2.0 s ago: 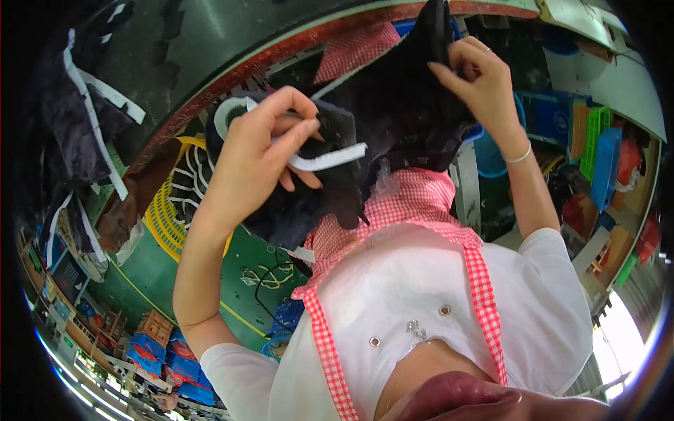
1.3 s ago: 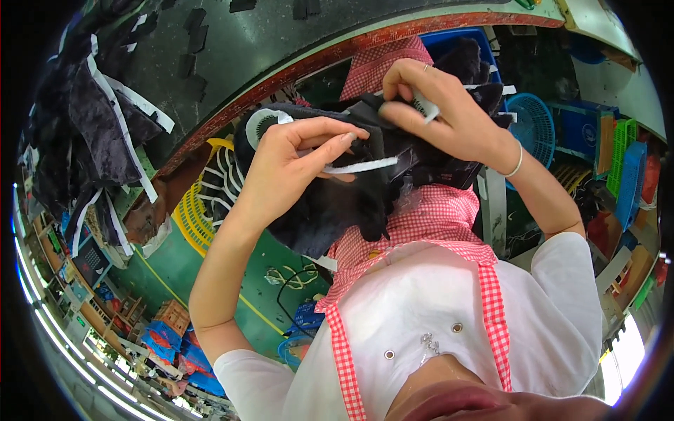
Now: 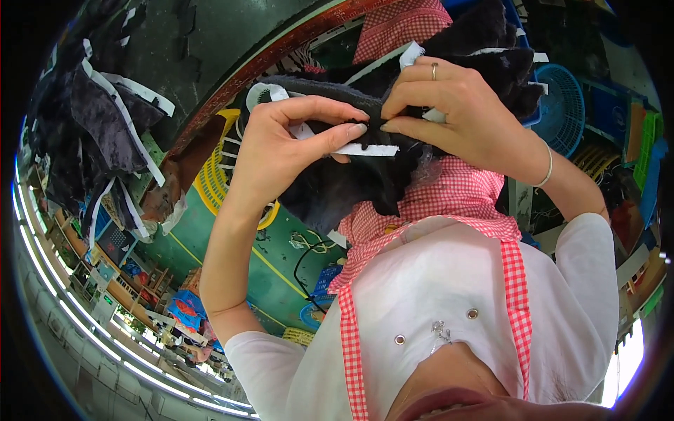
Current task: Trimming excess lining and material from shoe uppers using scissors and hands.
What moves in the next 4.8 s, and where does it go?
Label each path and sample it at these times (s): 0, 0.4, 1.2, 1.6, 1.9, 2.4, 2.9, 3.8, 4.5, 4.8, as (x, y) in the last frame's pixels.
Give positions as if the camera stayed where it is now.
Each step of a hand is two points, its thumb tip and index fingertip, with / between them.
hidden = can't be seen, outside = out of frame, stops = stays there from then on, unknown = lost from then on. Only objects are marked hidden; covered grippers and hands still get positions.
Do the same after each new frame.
black fur-lined boot upper with white trim: (369, 126) (370, 129) (356, 123) (342, 116) (220, 54) (208, 51) (226, 32) (224, 52) (228, 55) (243, 68)
left hand: (358, 134)/(361, 117) (363, 128)/(362, 115) (326, 97)/(322, 89) (296, 123)/(315, 95) (161, 141)/(178, 67) (224, 89)/(212, 50) (238, 65)/(277, 43) (260, 102)/(278, 71) (276, 112)/(281, 81) (301, 144)/(301, 104)
right hand: (398, 127)/(397, 115) (397, 124)/(395, 109) (411, 171)/(433, 168) (423, 134)/(398, 135) (359, 42)/(314, 52) (292, 81)/(265, 28) (300, 87)/(303, 45) (290, 77)/(272, 45) (271, 22)/(278, 8) outside

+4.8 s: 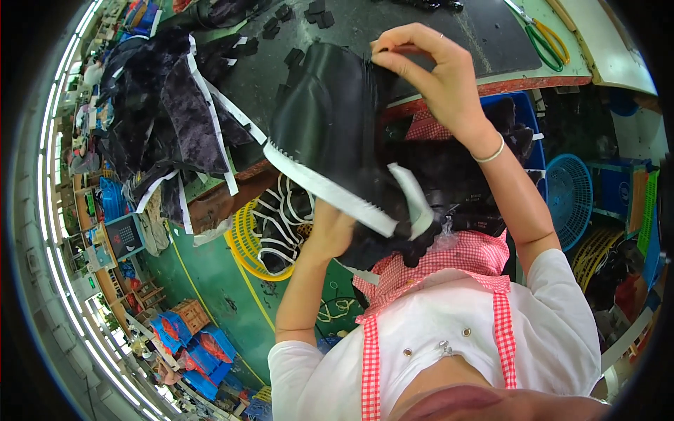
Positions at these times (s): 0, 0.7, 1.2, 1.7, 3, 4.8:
black fur-lined boot upper with white trim: (337, 132) (320, 160) (338, 68) (311, 98) (338, 123) outside
scissors with green and yellow handles: (532, 27) (532, 27) (532, 27) (528, 16) (356, 49) (535, 11)
left hand: (358, 200)/(364, 171) (294, 184)/(309, 145) (246, 133)/(264, 46) (280, 90)/(280, 49) (346, 73)/(348, 58) (248, 3)/(226, 5)
right hand: (382, 55)/(386, 50) (357, 138)/(374, 108) (502, 15)/(488, 16) (527, 36)/(534, 27) (390, 80)/(394, 35) (531, 24)/(546, 26)

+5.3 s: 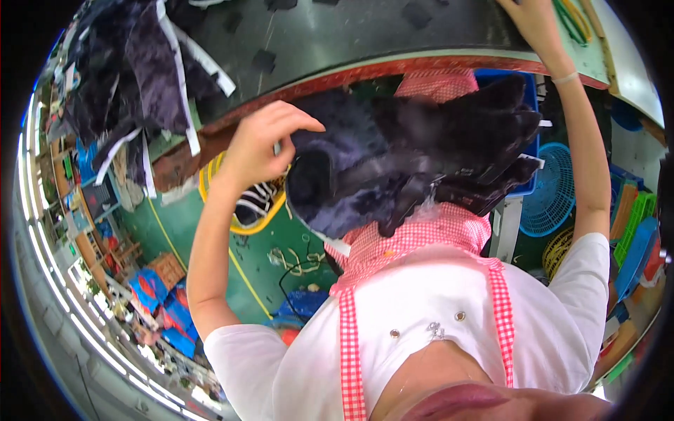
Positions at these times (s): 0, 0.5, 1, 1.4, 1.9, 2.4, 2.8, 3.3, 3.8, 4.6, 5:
black fur-lined boot upper with white trim: (390, 158) (368, 185) (368, 175) (386, 177) (369, 187) (375, 183) (388, 169) (372, 187) (374, 187) (377, 186) (371, 189)
small black zipper slider: hidden hidden hidden hidden hidden hidden outside (394, 109) (383, 129) (380, 112) (381, 132)
left hand: (284, 141)/(314, 128) (282, 187)/(305, 154) (323, 150)/(341, 114) (364, 137)/(372, 122) (344, 176)/(351, 169) (378, 155)/(373, 145) (380, 149)/(372, 146) (376, 136)/(374, 134) (373, 136)/(373, 129) (377, 137)/(375, 130) (372, 139)/(370, 132)
right hand: outside (317, 176)/(323, 138) (408, 154)/(398, 136) (393, 215)/(395, 187) (375, 169)/(373, 187) (400, 150)/(410, 153) outside (409, 104)/(396, 97) (397, 128)/(390, 117) (391, 121)/(386, 108) (391, 134)/(386, 114)

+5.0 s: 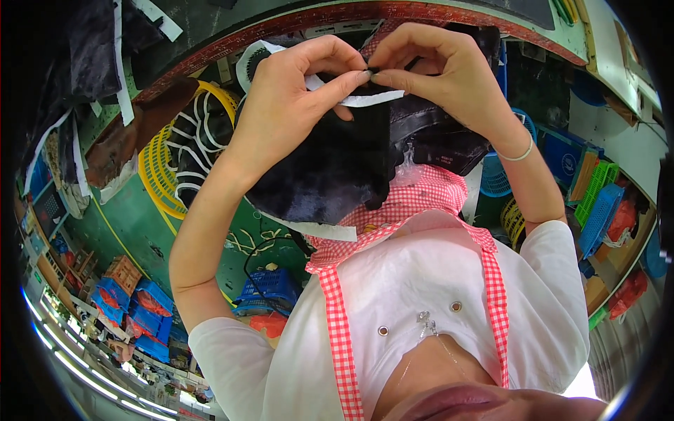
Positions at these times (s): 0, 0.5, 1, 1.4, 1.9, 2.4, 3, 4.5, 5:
black fur-lined boot upper with white trim: (353, 142) (367, 134) (364, 133) (360, 137) (351, 144) (349, 145) (347, 145) (365, 150) (368, 138)
small black zipper slider: hidden hidden hidden hidden (364, 87) (364, 75) (362, 71) (354, 133) (357, 94)
left hand: (365, 77)/(360, 70) (341, 102)/(337, 97) (344, 94)/(337, 93) (350, 87)/(345, 85) (354, 85)/(351, 83) unknown
right hand: (386, 74)/(381, 51) outside outside outside (378, 90)/(376, 74) (386, 70)/(373, 62) (383, 74)/(372, 61) (374, 108)/(356, 78) (390, 86)/(382, 70)

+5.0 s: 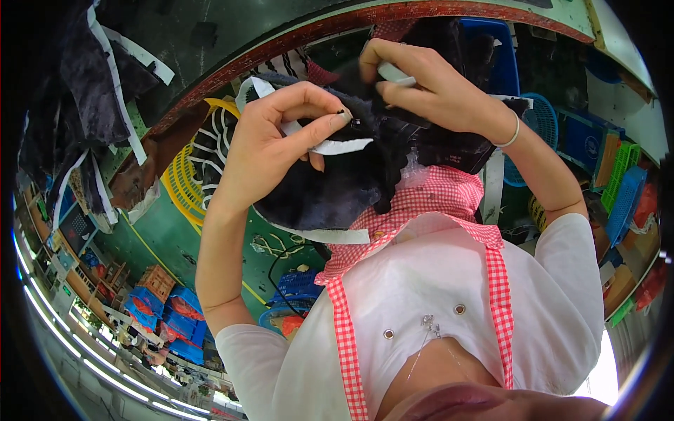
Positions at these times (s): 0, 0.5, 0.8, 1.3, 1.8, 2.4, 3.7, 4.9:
black fur-lined boot upper with white trim: (363, 153) (359, 151) (361, 150) (357, 155) (352, 153) (352, 149) (320, 35) (280, 15)
small black zipper slider: (343, 113) (359, 108) (363, 114) (367, 114) (367, 109) hidden hidden hidden
left hand: (341, 120)/(340, 116) (349, 109)/(349, 97) (353, 123)/(355, 106) (354, 124)/(357, 108) (355, 117)/(352, 108) (365, 115)/(358, 106) (335, 90)/(328, 55) (283, 38)/(284, 22)
right hand: (381, 96)/(372, 79) (388, 102)/(389, 85) (395, 127)/(400, 109) (388, 128)/(392, 112) (381, 125)/(385, 106) (395, 154)/(389, 142) outside (329, 27)/outside

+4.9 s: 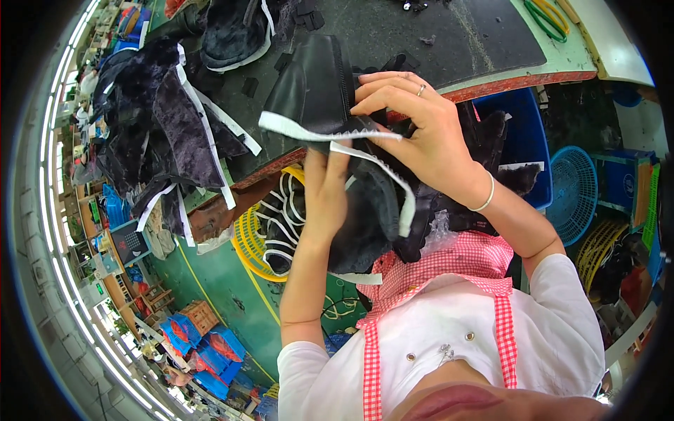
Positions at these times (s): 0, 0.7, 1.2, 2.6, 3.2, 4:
black fur-lined boot upper with white trim: (337, 121) (346, 156) (341, 153) (302, 106) (337, 64) (353, 84)
scissors with green and yellow handles: (537, 11) (537, 11) (537, 11) (537, 2) outside (322, 27)
small black zipper slider: hidden (352, 85) (366, 101) hidden hidden hidden
left hand: (340, 138)/(341, 122) (347, 180)/(349, 151) (341, 193)/(327, 150) (262, 91)/(278, 34) (299, 61)/(282, 51) (300, 35)/(300, 18)
right hand: (369, 131)/(369, 112) (366, 84)/(368, 74) (367, 151)/(371, 103) (558, 21)/(558, 12) (310, 10)/outside (355, 53)/(360, 17)

